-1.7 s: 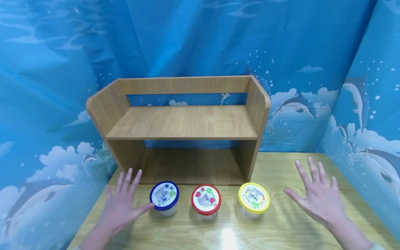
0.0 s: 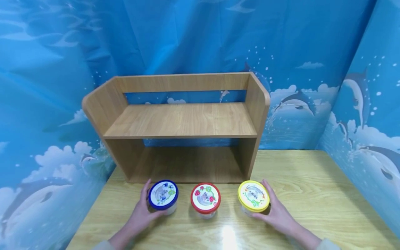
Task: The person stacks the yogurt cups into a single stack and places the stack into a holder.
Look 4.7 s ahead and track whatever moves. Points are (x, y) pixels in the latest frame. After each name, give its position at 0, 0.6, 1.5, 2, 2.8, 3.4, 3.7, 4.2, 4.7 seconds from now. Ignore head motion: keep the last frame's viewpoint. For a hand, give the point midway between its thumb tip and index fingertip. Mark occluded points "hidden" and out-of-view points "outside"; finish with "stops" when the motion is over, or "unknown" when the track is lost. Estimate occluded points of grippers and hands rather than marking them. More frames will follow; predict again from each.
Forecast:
yogurt cup with yellow lid: (253, 198) (253, 197) (253, 195) (242, 184) (209, 175) (187, 173) (176, 175) (166, 181) (161, 181)
right hand: (257, 198) (255, 198) (255, 195) (243, 183) (211, 174) (189, 171) (177, 173) (167, 179) (163, 179)

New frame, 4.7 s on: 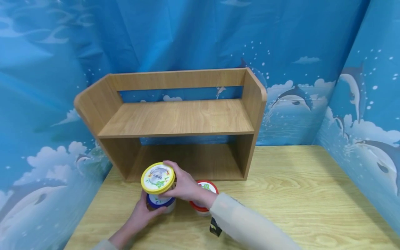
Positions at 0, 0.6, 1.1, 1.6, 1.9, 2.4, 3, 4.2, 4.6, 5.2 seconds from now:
yogurt cup with red lid: (204, 198) (204, 198) (204, 198) (204, 198) (204, 198) (204, 198) (203, 198) (204, 191) (202, 181) (196, 164)
right hand: (160, 179) (160, 178) (177, 174) (202, 175) (209, 184) (210, 197) (207, 197) (205, 190) (204, 179) (198, 163)

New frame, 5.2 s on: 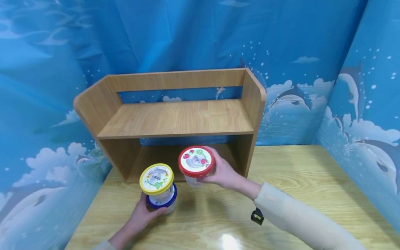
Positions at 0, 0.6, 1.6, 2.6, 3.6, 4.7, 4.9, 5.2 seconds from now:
yogurt cup with red lid: (196, 165) (181, 153) (152, 162) stops
right hand: (198, 163) (183, 150) (156, 158) (167, 158) (237, 118) (259, 96) stops

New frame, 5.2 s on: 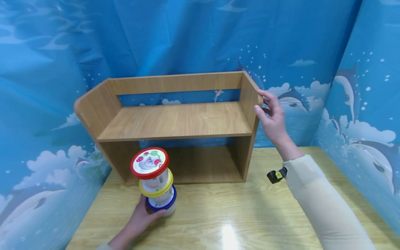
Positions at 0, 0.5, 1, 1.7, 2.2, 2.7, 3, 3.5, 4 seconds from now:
yogurt cup with blue lid: (162, 206) (162, 206) (163, 205) (160, 204) (156, 197) (148, 188) (144, 180) (140, 160) (138, 146)
yogurt cup with yellow lid: (157, 192) (157, 192) (158, 191) (156, 189) (150, 180) (141, 168) (136, 159) (129, 137) (125, 120)
yogurt cup with red lid: (151, 167) (151, 167) (152, 166) (149, 163) (142, 152) (131, 138) (122, 127) (111, 100) (107, 81)
left hand: (158, 199) (157, 199) (160, 198) (158, 196) (152, 188) (143, 178) (139, 169) (135, 147) (132, 132)

